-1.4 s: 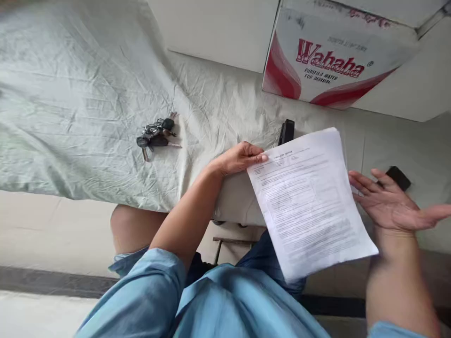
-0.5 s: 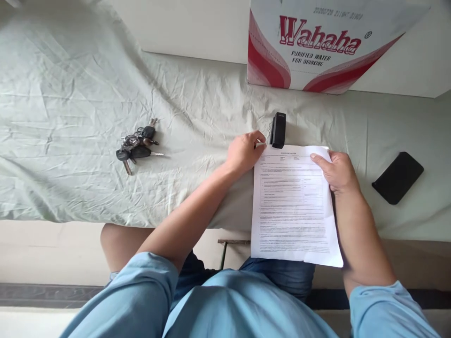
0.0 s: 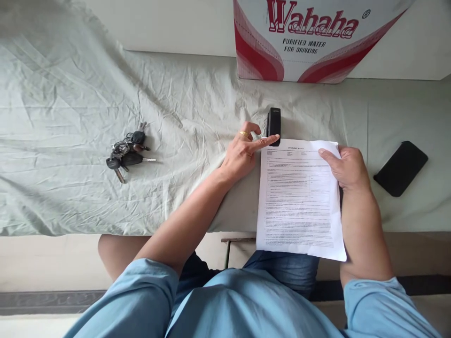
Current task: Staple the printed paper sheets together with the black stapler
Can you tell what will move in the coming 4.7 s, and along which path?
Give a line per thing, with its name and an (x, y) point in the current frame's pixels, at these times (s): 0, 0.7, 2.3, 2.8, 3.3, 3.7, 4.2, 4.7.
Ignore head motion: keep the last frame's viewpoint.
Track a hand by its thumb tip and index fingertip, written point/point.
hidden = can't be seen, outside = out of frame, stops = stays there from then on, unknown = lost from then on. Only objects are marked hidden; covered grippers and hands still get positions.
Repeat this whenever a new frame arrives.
stack of printed paper sheets: (301, 198) (298, 194) (295, 173) (294, 172) (294, 174) (266, 85) (329, 67) (325, 111)
left hand: (253, 142)/(274, 137) (259, 125)/(257, 144) (266, 132)/(244, 147) (265, 134)/(251, 148) unknown
right hand: (317, 150)/(320, 157) (327, 147)/(325, 148) (338, 134)/(342, 133) (341, 132)/(345, 139) (339, 133)/(343, 139) (378, 133)/(334, 129) (354, 148)/(363, 138) (363, 155)/(373, 147)

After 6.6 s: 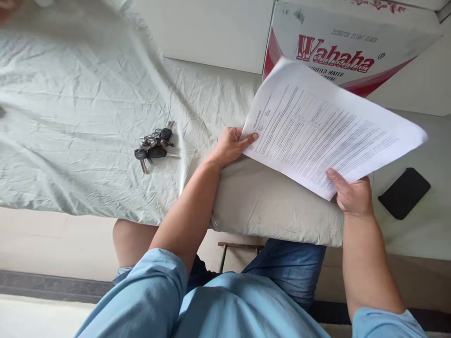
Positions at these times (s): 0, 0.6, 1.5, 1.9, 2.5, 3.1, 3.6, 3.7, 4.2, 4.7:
stack of printed paper sheets: (328, 130) (292, 218) (304, 224) (317, 217) (318, 215) (307, 198) (293, 179) (293, 178) (297, 179) (299, 177)
right hand: (322, 172)/(330, 159) (360, 199)/(346, 183) (309, 172)/(312, 175) (320, 166)/(322, 170) (322, 165)/(325, 166) (338, 158)/(336, 157) (330, 151)/(334, 149) (332, 150)/(337, 151) (345, 146)/(347, 147) (345, 146)/(344, 152)

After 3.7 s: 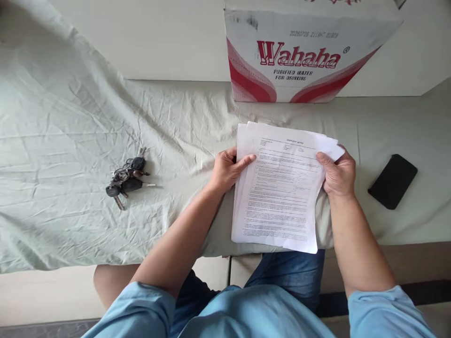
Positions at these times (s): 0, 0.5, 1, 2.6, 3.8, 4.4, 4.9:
stack of printed paper sheets: (280, 187) (286, 185) (286, 187) (261, 112) (302, 141) (304, 152) (306, 133)
right hand: (315, 153)/(322, 151) (327, 147)/(330, 146) (327, 148)/(328, 152) unknown

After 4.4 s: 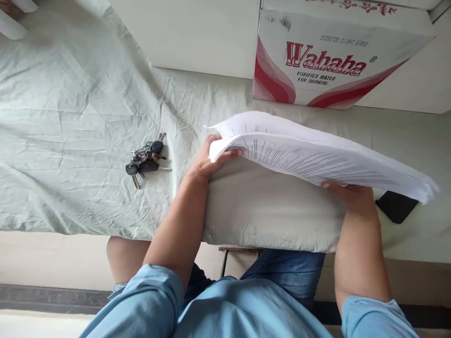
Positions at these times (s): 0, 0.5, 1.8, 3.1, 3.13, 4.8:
stack of printed paper sheets: (317, 155) (322, 137) (284, 234) (297, 221) (296, 221) (289, 193)
left hand: (244, 156)/(239, 150) (249, 154)/(246, 147) (268, 190)/(252, 192) (264, 167)/(281, 161) (263, 167)/(281, 160) unknown
right hand: (318, 181)/(326, 166) (318, 175)/(323, 159) (312, 190)/(306, 182) (324, 176)/(325, 180) (324, 177)/(325, 181) (321, 149)/(319, 152)

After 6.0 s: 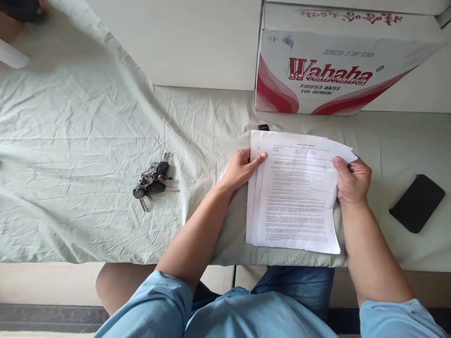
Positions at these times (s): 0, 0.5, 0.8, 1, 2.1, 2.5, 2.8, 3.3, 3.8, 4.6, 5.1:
stack of printed paper sheets: (295, 191) (296, 191) (296, 191) (292, 181) (326, 133) (332, 169) (334, 161) (302, 150) (291, 223) (302, 209) (305, 213)
black stapler: (264, 129) (264, 129) (264, 129) (264, 129) (264, 129) (264, 129) (264, 129) (264, 129) (264, 129) (266, 143) (266, 143)
left hand: (271, 151)/(264, 161) (268, 151)/(267, 158) (277, 164)/(270, 162) (268, 154)/(262, 154) (248, 151)/(247, 148) (252, 162)/(254, 155) (255, 161)/(253, 154) (244, 143)/(244, 152) (267, 181)/(257, 185) (258, 157)/(265, 141) (252, 157)/(269, 139)
right hand: (333, 157)/(334, 160) (337, 155)/(340, 160) (336, 156)/(339, 162) (344, 156)/(339, 157) (336, 174)/(356, 148) unknown

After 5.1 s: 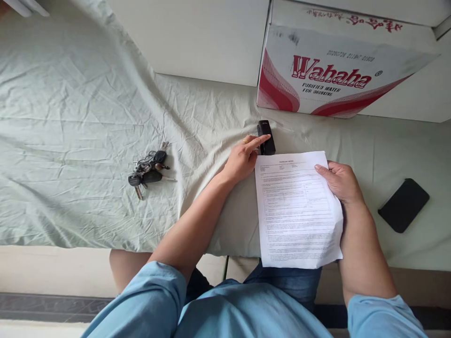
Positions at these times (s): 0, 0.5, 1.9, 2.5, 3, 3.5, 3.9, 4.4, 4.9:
stack of printed paper sheets: (299, 209) (302, 209) (305, 232) (291, 191) (296, 185) (294, 188) stops
black stapler: (266, 138) (271, 142) (267, 128) (267, 128) (267, 128) (267, 128) hidden hidden hidden
left hand: (251, 152)/(268, 136) (256, 153)/(274, 145) (267, 151)/(268, 139) (276, 160)/(249, 164) (260, 141)/(246, 160) (271, 153)/(255, 164) (267, 148)/(260, 161) (274, 165)/(266, 166) (276, 168)/(268, 166)
right hand: (310, 168)/(313, 172) (313, 165)/(318, 171) (315, 177)/(314, 179) (325, 160)/(329, 157) (336, 155)/(340, 155) (334, 155)/(337, 155) (335, 155)/(338, 153) (333, 155)/(334, 153) (336, 155)/(335, 154)

